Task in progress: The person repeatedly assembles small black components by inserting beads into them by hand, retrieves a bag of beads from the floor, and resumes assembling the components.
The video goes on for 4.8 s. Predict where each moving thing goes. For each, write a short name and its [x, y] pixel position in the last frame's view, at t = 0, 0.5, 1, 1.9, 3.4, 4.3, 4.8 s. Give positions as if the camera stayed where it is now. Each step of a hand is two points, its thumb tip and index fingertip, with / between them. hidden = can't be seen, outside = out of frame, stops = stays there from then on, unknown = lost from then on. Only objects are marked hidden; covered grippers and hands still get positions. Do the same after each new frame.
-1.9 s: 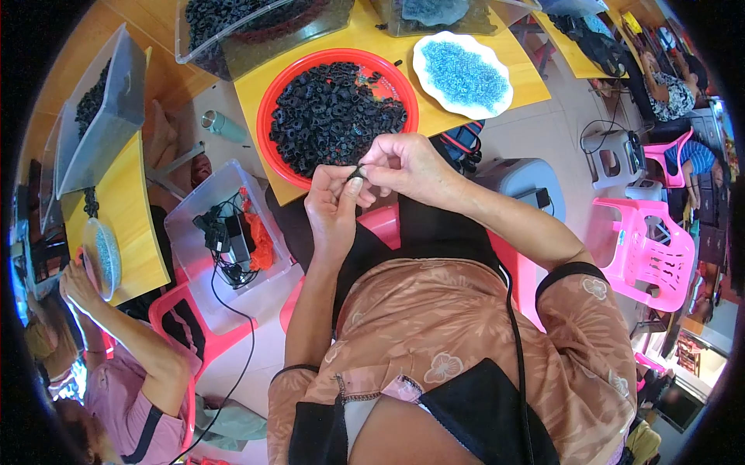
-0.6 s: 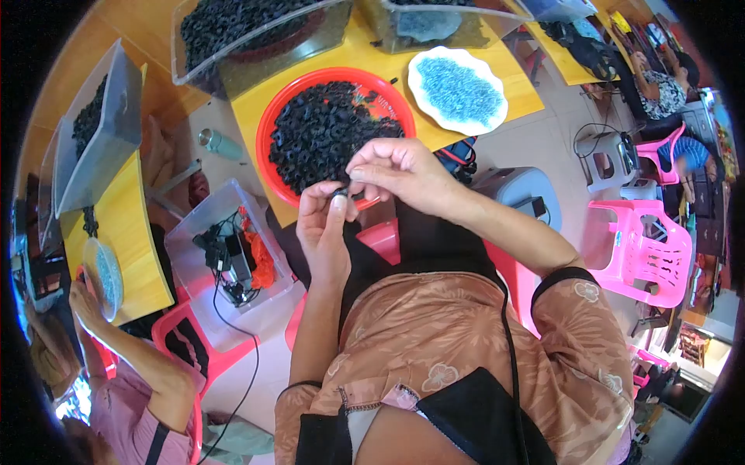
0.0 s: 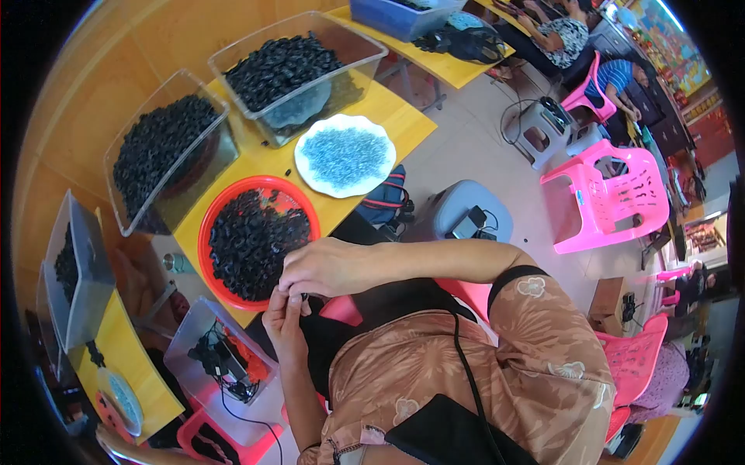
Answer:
small black plastic component: [302, 309] [335, 321] [362, 340] [366, 341] [328, 319] hidden hidden
left hand: [295, 291]/[300, 284] [335, 323]/[335, 312] [361, 345]/[360, 340] [364, 344]/[361, 343] [330, 322]/[325, 314] outside outside
right hand: [295, 297]/[291, 289] [344, 313]/[345, 306] [373, 337]/[371, 335] [374, 338]/[374, 338] [337, 319]/[345, 322] [286, 199]/[288, 197] [248, 202]/[244, 202]

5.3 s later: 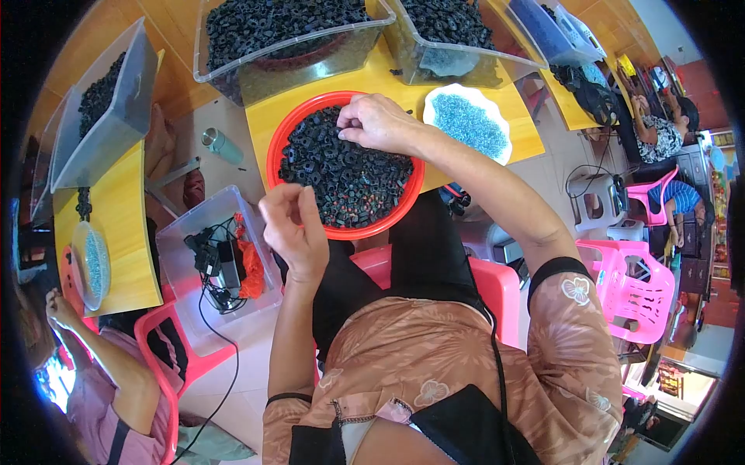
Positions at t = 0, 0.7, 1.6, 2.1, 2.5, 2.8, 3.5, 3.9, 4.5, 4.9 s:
left hand: [306, 193]/[293, 186] [355, 196]/[356, 185] [398, 246]/[409, 229] [416, 262]/[425, 247] [385, 297]/[388, 286] [390, 291]/[393, 282] [418, 278]/[427, 265] [412, 268]/[419, 258] [420, 265]/[431, 249] [414, 276]/[413, 271]
right hand: [345, 135]/[345, 125] [404, 151]/[403, 147] [389, 139]/[392, 136] [407, 225]/[408, 223] [400, 279]/[403, 270] [398, 276]/[400, 265] [400, 275]/[394, 254] [402, 258]/[399, 248] [397, 259]/[399, 250] [397, 249]/[396, 243]

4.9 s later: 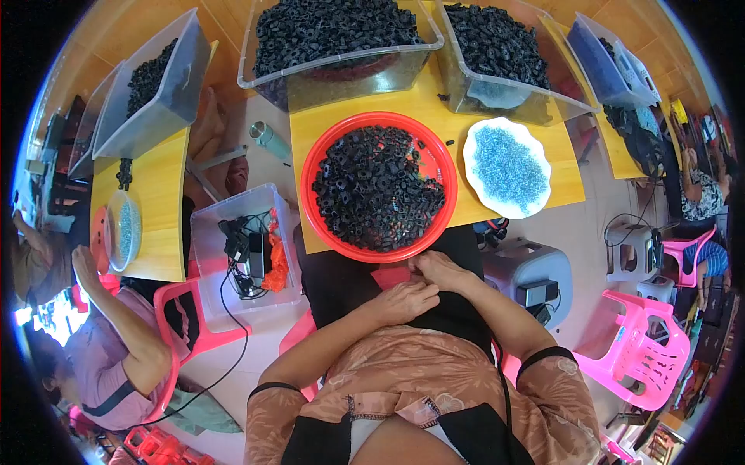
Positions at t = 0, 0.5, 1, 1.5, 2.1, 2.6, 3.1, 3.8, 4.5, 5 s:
small black plastic component: hidden hidden hidden hidden hidden [394, 325] [391, 324] [390, 331] [395, 337] [375, 379]
left hand: [427, 306]/[427, 301] [420, 303]/[431, 294] [406, 265]/[408, 253] [400, 282]/[402, 285] [388, 323]/[393, 323] [397, 334]/[385, 307] [395, 328]/[385, 308] [393, 330]/[385, 307] [391, 342]/[398, 329] [372, 386]/[383, 375]
right hand: [419, 275]/[419, 269] [416, 273]/[418, 266] [408, 263]/[410, 254] [414, 293]/[410, 285] [400, 326]/[394, 321] [407, 326]/[400, 321] [406, 327]/[404, 321] [405, 343]/[395, 333] [429, 201]/[428, 194] [407, 171]/[404, 164]

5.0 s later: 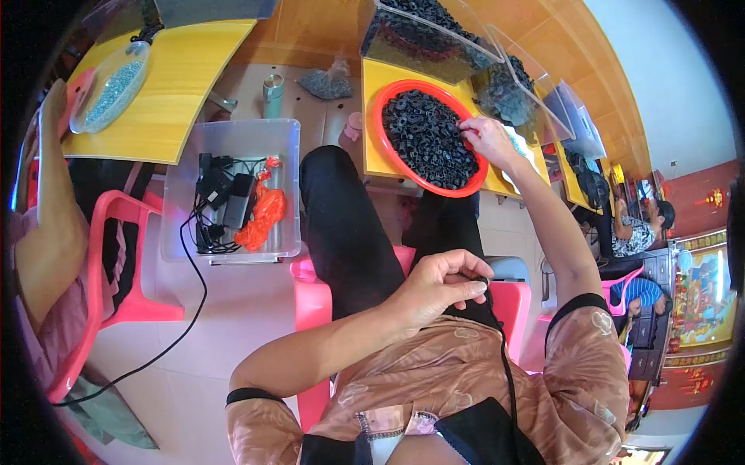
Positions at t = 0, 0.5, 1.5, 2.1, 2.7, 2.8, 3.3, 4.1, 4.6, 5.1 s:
small black plastic component: [482, 281] [462, 259] [442, 237] [445, 243] [449, 257] [454, 262] [461, 274] [469, 278] [464, 268] [459, 252]
left hand: [483, 288]/[488, 276] [459, 263]/[462, 254] [441, 242]/[442, 229] [444, 246]/[442, 236] [445, 260]/[446, 252] [450, 265]/[451, 259] [459, 274]/[457, 270] [468, 279]/[476, 277] [460, 264]/[465, 261] [451, 259]/[457, 253]
right hand: [463, 132]/[458, 127] [479, 135]/[477, 130] [487, 215]/[484, 210] [460, 246]/[457, 229] [457, 259]/[459, 242] [463, 264]/[463, 245] [465, 279]/[458, 275] [479, 273]/[472, 299] [472, 255]/[476, 285] [462, 246]/[464, 276]

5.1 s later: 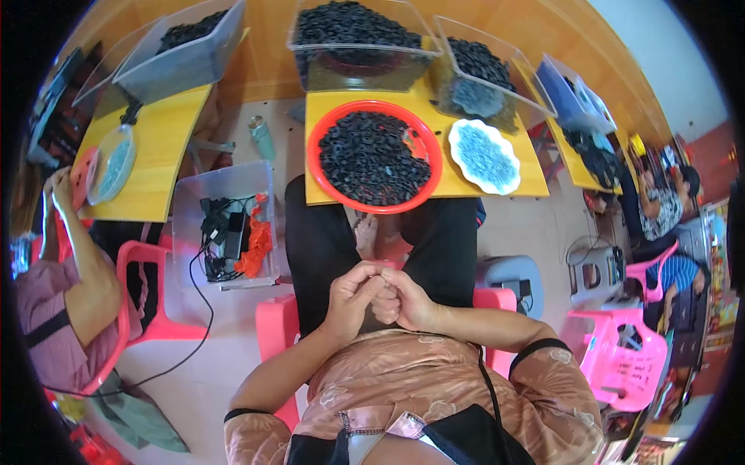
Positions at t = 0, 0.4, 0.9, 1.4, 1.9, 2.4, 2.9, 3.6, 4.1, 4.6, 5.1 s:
small black plastic component: [377, 273] [367, 261] [353, 245] hidden hidden hidden hidden hidden hidden hidden hidden
clear plastic bag of blue beads: [297, 112] [297, 112] [297, 112] [297, 112] [297, 112] [297, 112] [297, 112] [308, 105] [312, 115] [304, 114] [290, 122]
left hand: [379, 278]/[387, 272] [356, 265]/[363, 258] [307, 251]/[343, 238] [292, 234]/[322, 234] [269, 130]/[283, 137] [315, 105]/[312, 103] [320, 109]/[321, 106] [326, 108]/[326, 99] [323, 128]/[319, 127] [309, 102]/[313, 106] [285, 91]/[282, 105]
right hand: [384, 266]/[395, 294] [360, 252]/[374, 282] [358, 236]/[379, 263] [493, 41]/[498, 66] [450, 50]/[468, 63] [464, 52]/[473, 69] [464, 50]/[476, 70] [465, 52]/[481, 73] [457, 52]/[475, 70] [457, 55]/[471, 70] [465, 42]/[471, 67]

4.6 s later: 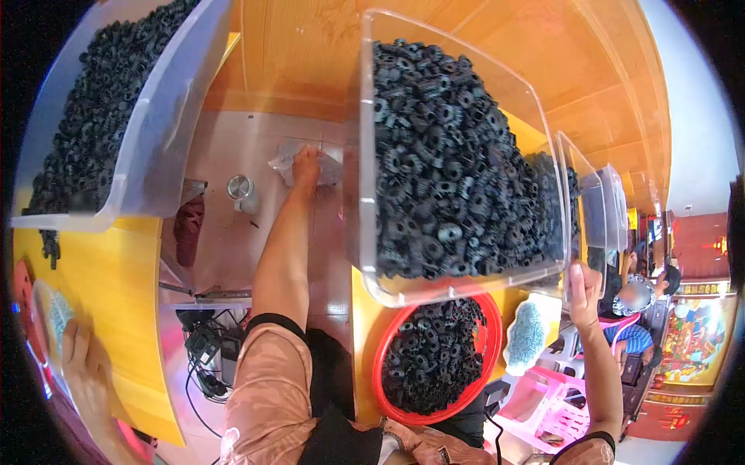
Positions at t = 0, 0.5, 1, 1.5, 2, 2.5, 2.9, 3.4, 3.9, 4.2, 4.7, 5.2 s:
clear plastic bag of blue beads: [306, 166] [308, 258] [385, 401] outside hidden hidden hidden hidden hidden hidden hidden hidden
small black plastic component: hidden hidden hidden hidden hidden hidden hidden hidden [487, 406] [459, 423] [444, 426] [443, 422]
left hand: [317, 151]/[320, 155] [300, 206]/[291, 220] [350, 368]/[328, 366] unknown
right hand: [576, 266]/[576, 288] [597, 267]/[578, 282] [598, 275]/[575, 271] [595, 275]/[575, 270] [595, 279]/[578, 275] [598, 274]/[580, 269] [614, 306]/[599, 299] [462, 375]/[465, 365] [492, 408]/[488, 403] [466, 421]/[463, 421] [457, 388]/[463, 379] [467, 387]/[469, 379]

